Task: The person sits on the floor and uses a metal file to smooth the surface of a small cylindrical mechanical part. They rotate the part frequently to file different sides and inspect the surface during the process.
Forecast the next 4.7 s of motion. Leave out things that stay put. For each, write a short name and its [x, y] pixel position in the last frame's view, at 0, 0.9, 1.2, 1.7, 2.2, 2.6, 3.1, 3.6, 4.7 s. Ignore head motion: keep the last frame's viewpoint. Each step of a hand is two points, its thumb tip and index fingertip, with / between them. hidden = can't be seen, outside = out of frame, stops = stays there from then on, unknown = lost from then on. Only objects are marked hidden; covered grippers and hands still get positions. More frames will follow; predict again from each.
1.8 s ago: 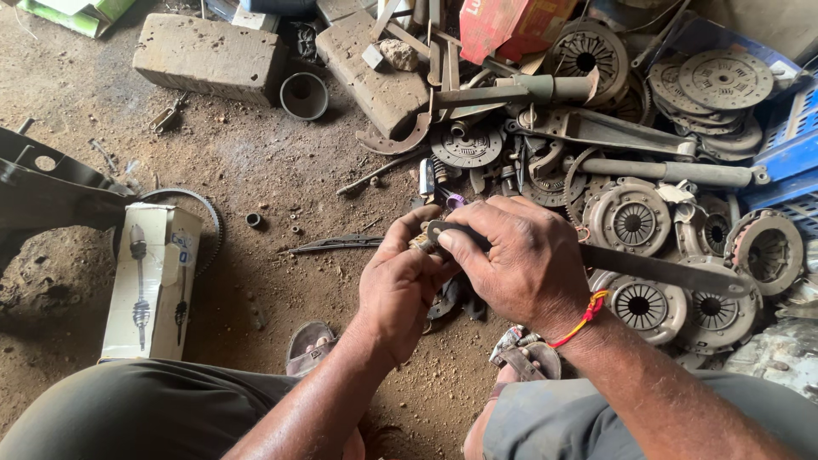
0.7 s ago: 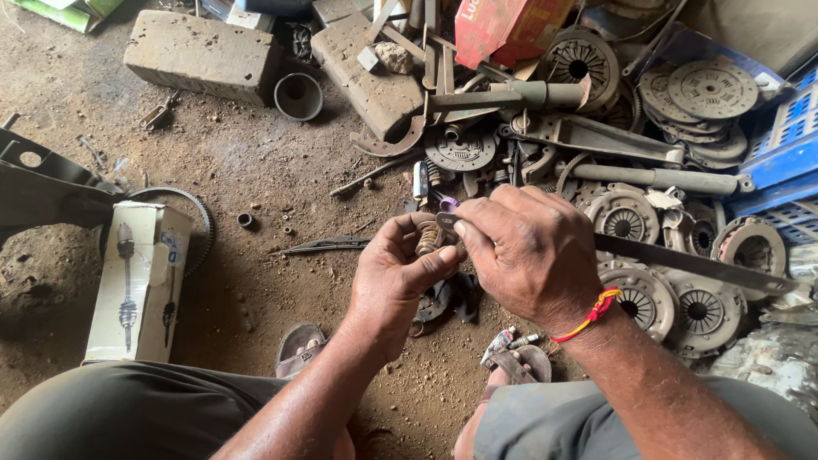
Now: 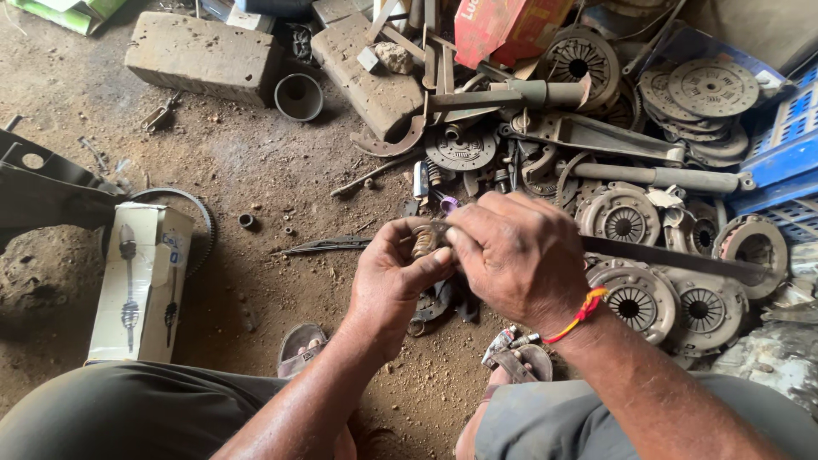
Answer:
long flat dark metal file blade: [601, 248] [590, 250] [581, 247] [582, 258] [577, 273] [580, 265] [586, 268] [584, 267] [565, 264]
right hand: [454, 232]/[460, 227] [456, 223]/[460, 215] [444, 241]/[450, 233] [453, 223]/[453, 217] [451, 231]/[451, 222] [454, 217]/[455, 209] [458, 223]/[453, 209] [454, 232]/[446, 225] [436, 252]/[434, 221]

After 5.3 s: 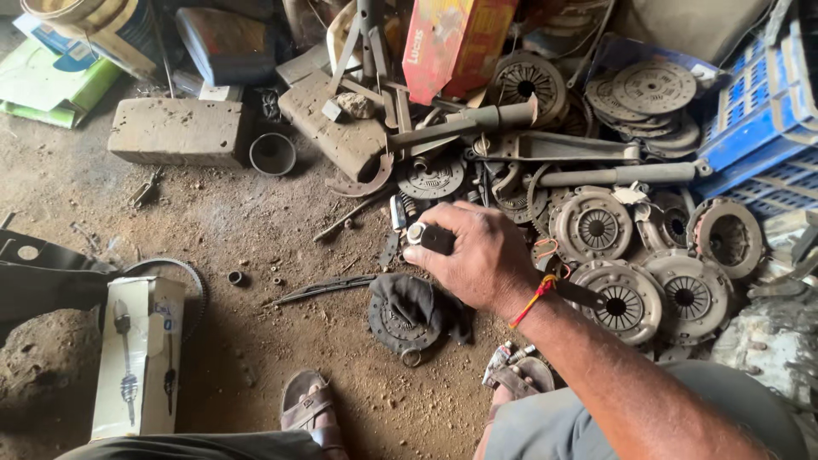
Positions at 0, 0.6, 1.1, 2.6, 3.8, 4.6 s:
long flat dark metal file blade: [524, 271] [533, 267] [536, 264] [495, 228] [503, 234] [502, 210]
small cylindrical metal part with spring: [417, 234] [419, 227] [419, 225] [398, 248] [393, 259] [387, 268]
left hand: [374, 345]/[367, 335] [373, 357]/[370, 344] [385, 334]/[386, 322] [370, 251]/[402, 230] [379, 256]/[396, 240] [371, 250]/[391, 260]
right hand: [408, 252]/[423, 230] [410, 246]/[427, 225] [412, 248]/[425, 226] [467, 208]/[448, 203] [417, 225]/[412, 218] [401, 243]/[395, 233]

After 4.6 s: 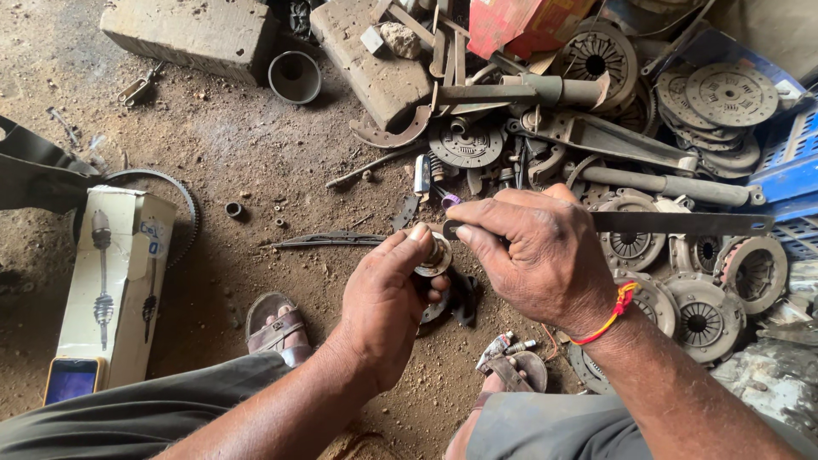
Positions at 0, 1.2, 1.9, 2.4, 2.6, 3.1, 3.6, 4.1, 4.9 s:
long flat dark metal file blade: [608, 222] [616, 248] [600, 297] [603, 303] [606, 299] [616, 294] [626, 285] [546, 270] [535, 288]
small cylindrical metal part with spring: [431, 253] [426, 254] [425, 248] [424, 241] [428, 241] [428, 241] [431, 238] [422, 236] [431, 239]
left hand: [416, 228]/[436, 243] [410, 225]/[427, 247] [411, 226]/[429, 240] [406, 216]/[429, 223] [409, 218]/[428, 226] [411, 214]/[426, 229] [414, 214]/[425, 227] [404, 215]/[420, 213] [415, 215]/[424, 217]
right hand: [461, 230]/[456, 217] [455, 229]/[449, 213] [452, 228]/[449, 215] [469, 221]/[458, 198] [464, 226]/[456, 196] [459, 228]/[449, 212] [471, 215]/[461, 200] [479, 227]/[465, 192] [463, 241]/[448, 212]

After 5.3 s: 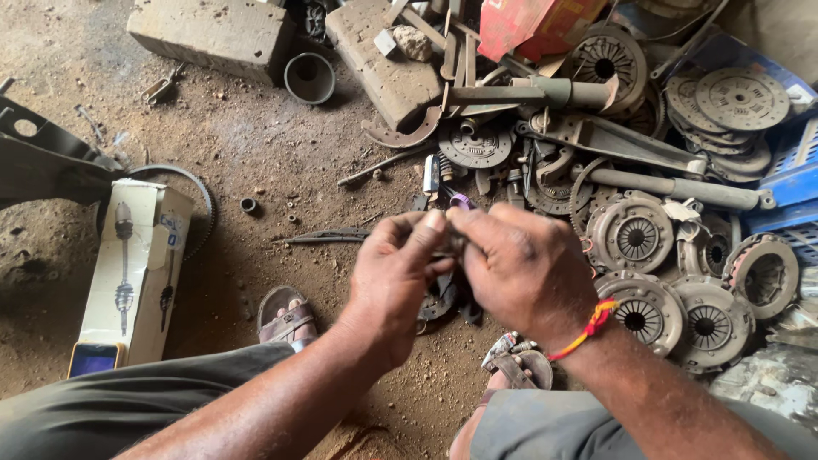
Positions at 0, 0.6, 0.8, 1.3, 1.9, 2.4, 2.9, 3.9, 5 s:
long flat dark metal file blade: [536, 304] [535, 341] [537, 342] [535, 347] [536, 350] [561, 283] [621, 241] [629, 239] [619, 267]
small cylindrical metal part with spring: [446, 239] [434, 238] [444, 242] [444, 243] [444, 239] [429, 217] [434, 228] [440, 234] [433, 228]
left hand: [436, 216]/[435, 219] [425, 213]/[434, 218] [435, 218]/[442, 225] [439, 219]/[444, 224] [438, 218]/[443, 227] [416, 185]/[432, 191] [420, 196]/[443, 209] [428, 210]/[445, 227] [409, 212]/[431, 207]
right hand: [468, 237]/[456, 214] [465, 241]/[449, 216] [462, 229]/[447, 206] [470, 234]/[452, 208] [468, 230]/[453, 213] [498, 221]/[490, 191] [500, 218]/[487, 204] [484, 226]/[467, 214] [493, 212]/[491, 196]

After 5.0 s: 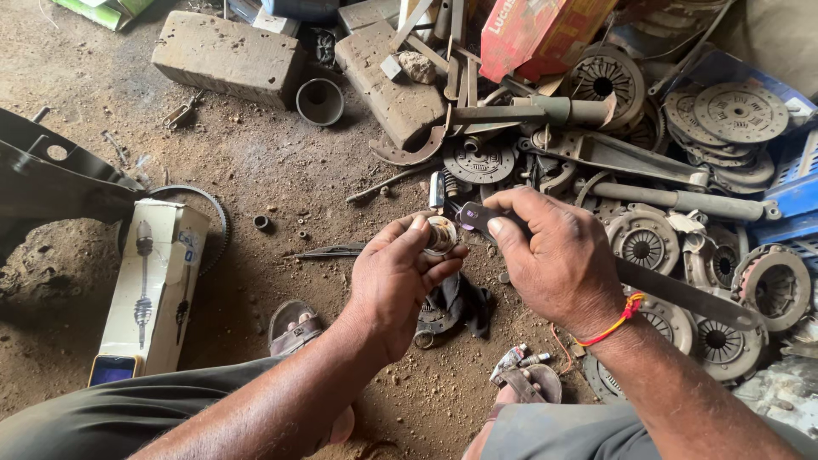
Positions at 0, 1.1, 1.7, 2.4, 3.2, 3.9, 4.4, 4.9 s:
long flat dark metal file blade: [616, 270] [599, 287] [590, 281] [577, 285] [530, 220] [528, 261] [505, 236] [529, 226]
small cylindrical metal part with spring: [438, 236] [444, 239] [444, 243] [451, 242] [447, 235] [447, 232] [449, 230] [458, 231]
left hand: [416, 222]/[437, 216] [429, 224]/[445, 216] [436, 229]/[448, 218] [440, 225]/[456, 221] [427, 219]/[449, 216] [424, 212]/[447, 209] [416, 213]/[452, 210] [445, 234]/[459, 214]
right hand: [495, 220]/[492, 204] [480, 232]/[481, 227] [461, 235]/[485, 226] [461, 234]/[481, 236] [512, 216]/[508, 216] [467, 245]/[475, 237] [466, 248]/[460, 211] [484, 221]/[475, 203]

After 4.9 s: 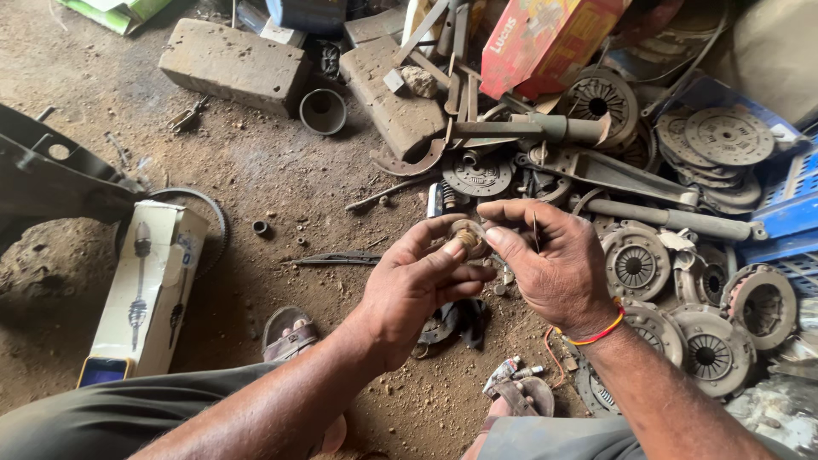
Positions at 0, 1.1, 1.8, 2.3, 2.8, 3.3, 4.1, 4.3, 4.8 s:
long flat dark metal file blade: [536, 236] [535, 235] [521, 239] [522, 231] [550, 255] [583, 269] [605, 297] [604, 301] [606, 315]
small cylindrical metal part with spring: [467, 239] [465, 242] [456, 234] [437, 229] stops
left hand: [455, 241]/[467, 223] [468, 242]/[474, 231] [440, 222]/[457, 228] [418, 218]/[440, 222] [412, 220]/[439, 223] [416, 221]/[442, 224] [422, 223]/[439, 223] [427, 224]/[439, 223] [437, 232]/[435, 226]
right hand: [492, 231]/[484, 213] [494, 233]/[485, 212] [478, 242]/[469, 225] [525, 198]/[506, 226] [511, 213]/[507, 247] [486, 217]/[503, 232] [494, 235]/[488, 211] [492, 236]/[483, 216] [493, 242]/[481, 227]

